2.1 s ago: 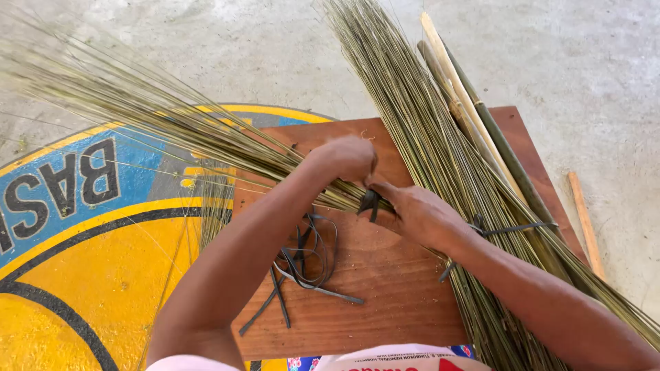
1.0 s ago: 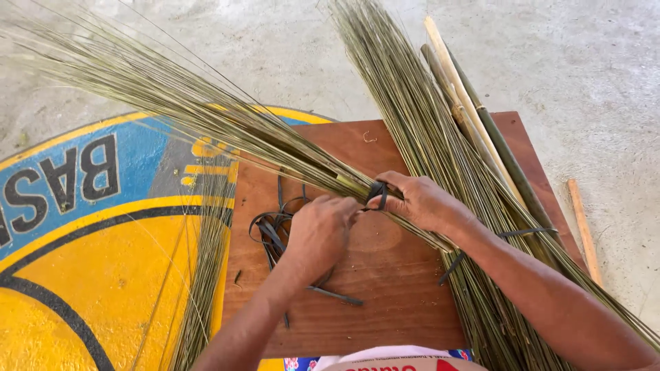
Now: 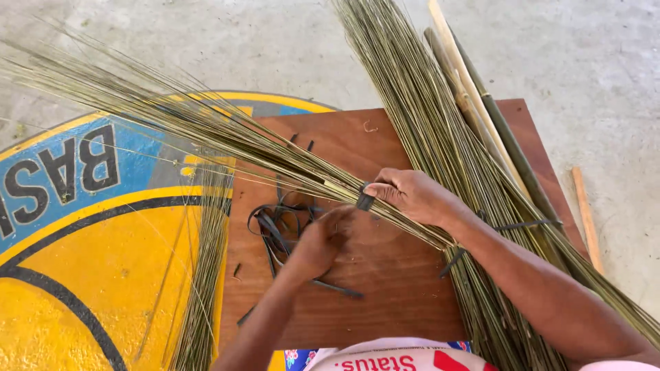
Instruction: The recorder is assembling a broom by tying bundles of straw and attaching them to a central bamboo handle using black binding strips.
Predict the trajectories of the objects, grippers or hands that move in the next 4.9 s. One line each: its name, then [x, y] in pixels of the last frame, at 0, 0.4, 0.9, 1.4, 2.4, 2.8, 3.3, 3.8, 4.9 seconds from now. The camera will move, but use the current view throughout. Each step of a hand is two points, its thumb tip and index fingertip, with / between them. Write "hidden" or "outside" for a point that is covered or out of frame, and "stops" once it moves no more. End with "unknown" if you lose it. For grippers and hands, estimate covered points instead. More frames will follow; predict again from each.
straw bundle on bamboo handle: [304, 170] [308, 171] [308, 183] [315, 167] [320, 167] [319, 171] [300, 163] [293, 137] [319, 158]
black binding strip: [365, 199] [372, 197] [373, 205] [380, 196] [384, 196] [382, 198] [384, 200] [397, 186] [391, 191]
left hand: [349, 232]/[354, 211] [370, 195]/[372, 195] [396, 146]/[394, 142] [358, 246]/[360, 239] [340, 297]/[334, 296] [358, 275]/[352, 281] [375, 158]/[374, 156] [376, 153]/[372, 160] [366, 200]/[366, 200]
right hand: [368, 190]/[378, 194] [378, 189]/[381, 193] [374, 234]/[371, 201] [378, 214]/[397, 203] [380, 201]/[401, 203] [372, 208]/[400, 201] [377, 219]/[395, 168] [387, 198]/[390, 178] [382, 204]/[388, 180]

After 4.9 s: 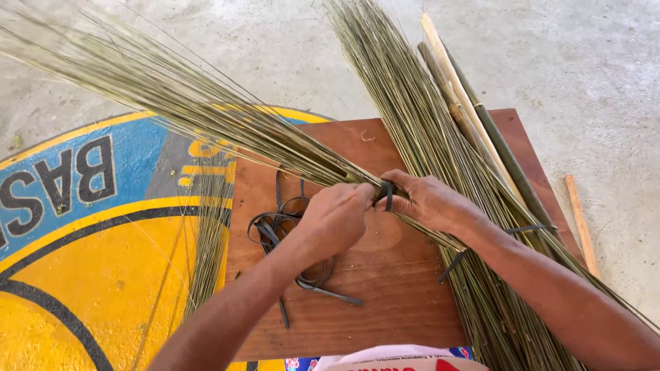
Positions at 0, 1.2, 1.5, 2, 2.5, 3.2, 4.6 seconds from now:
left hand: [362, 203]/[362, 202] [385, 224]/[376, 201] [381, 217]/[378, 200] [374, 211]/[371, 204] [374, 201]/[374, 194] [383, 200]/[384, 187] [366, 209]/[385, 196]
right hand: [377, 206]/[383, 182] [379, 212]/[390, 187] [380, 210]/[392, 191] [380, 210]/[392, 189] [378, 209]/[392, 200] [380, 207]/[403, 199] [381, 214]/[398, 197]

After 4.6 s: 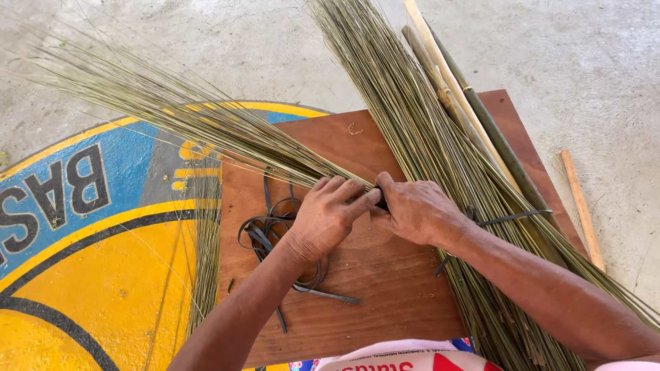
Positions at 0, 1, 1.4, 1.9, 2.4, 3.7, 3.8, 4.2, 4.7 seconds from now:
straw bundle on bamboo handle: [307, 167] [308, 175] [316, 148] [311, 149] [315, 162] [316, 149] [313, 147] [310, 145] [307, 120]
black binding strip: [379, 198] [382, 203] [376, 179] [375, 180] [378, 188] [376, 181] [373, 180] [374, 173] [359, 153]
left hand: [355, 206]/[373, 192] [370, 220]/[367, 210] [364, 205]/[360, 197] [359, 187]/[367, 184] [367, 194]/[357, 174] [352, 163]/[355, 157] [351, 162]/[350, 154] [351, 158]/[340, 143] [338, 121]/[346, 128]
right hand: [370, 210]/[387, 191] [372, 222]/[382, 195] [374, 195]/[382, 172] [374, 199]/[366, 157] [374, 213]/[375, 176] [375, 205]/[370, 171] [386, 217]/[366, 163] [386, 219]/[372, 145] [404, 167]/[382, 129]

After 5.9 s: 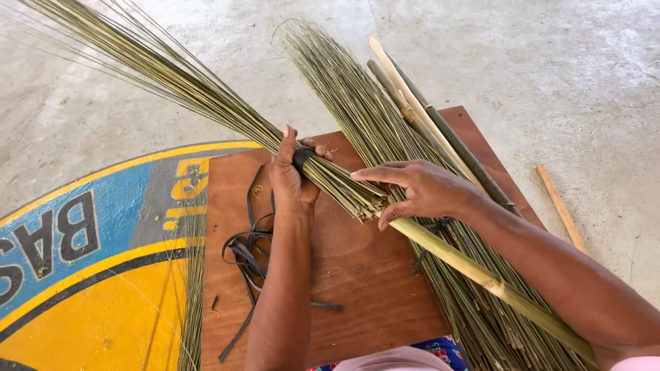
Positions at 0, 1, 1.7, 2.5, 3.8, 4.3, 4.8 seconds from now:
straw bundle on bamboo handle: [266, 134] [278, 136] [285, 128] [284, 136] stops
black binding strip: [302, 158] [312, 155] [315, 155] [318, 154] hidden [322, 151] [321, 148]
left hand: [282, 127]/[297, 135] [305, 134]/[313, 145] [318, 138]/[319, 136] [309, 143]/[321, 141] [320, 137]/[323, 142] [320, 138]/[323, 143] [312, 131]/[319, 143]
right hand: [380, 232]/[351, 175] [370, 218]/[348, 170] [378, 215]/[360, 166] [384, 208]/[359, 167] [386, 215]/[361, 168] [379, 206]/[359, 165] [379, 195]/[362, 162]

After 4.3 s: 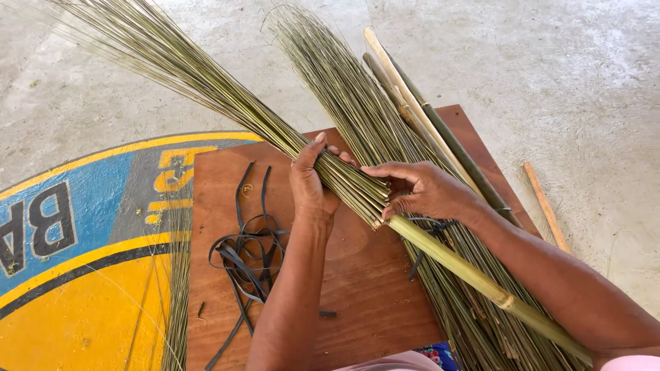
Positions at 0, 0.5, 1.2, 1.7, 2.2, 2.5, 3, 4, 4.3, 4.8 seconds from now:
black binding strip: [322, 154] [320, 150] [311, 151] hidden hidden hidden [310, 146] [307, 150] [308, 149] [314, 148]
left hand: [320, 139]/[323, 144] [312, 132]/[319, 145] [306, 145]/[309, 143] [317, 148]/[317, 149] [318, 141]/[320, 147] [322, 137]/[319, 145] [322, 146]/[317, 143] [323, 141]/[318, 147] [324, 137]/[315, 145] [330, 149]/[314, 137]
right hand: [382, 213]/[361, 168] [383, 202]/[364, 165] [388, 236]/[363, 178] [382, 219]/[365, 182] [388, 216]/[370, 177] [388, 204]/[373, 173] [390, 236]/[364, 172] [395, 220]/[372, 182] [387, 208]/[371, 181] [389, 228]/[368, 174]

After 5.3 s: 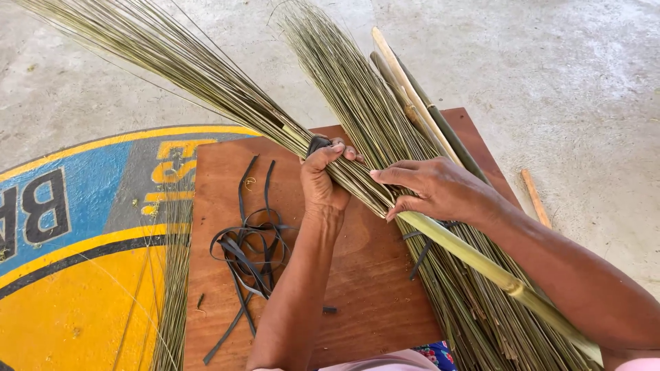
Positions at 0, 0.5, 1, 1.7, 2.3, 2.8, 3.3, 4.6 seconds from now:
straw bundle on bamboo handle: [286, 130] [287, 133] [287, 130] [291, 132] [292, 134] [291, 130] [297, 130] [344, 100]
black binding strip: [319, 144] [319, 147] [320, 144] [323, 147] [324, 153] [327, 152] [329, 151] [362, 117]
left hand: [338, 149]/[334, 148] [341, 149]/[330, 145] [342, 144]/[334, 144] [346, 140]/[344, 139] [352, 151]/[345, 148] [334, 139]/[343, 151] [352, 139]/[339, 142] [381, 110]/[375, 114]
right hand: [390, 213]/[371, 174] [390, 221]/[371, 176] [391, 226]/[370, 170] [394, 230]/[371, 181] [390, 224]/[374, 183] [389, 225]/[376, 160] [388, 228]/[377, 163] [491, 256]/[486, 228]

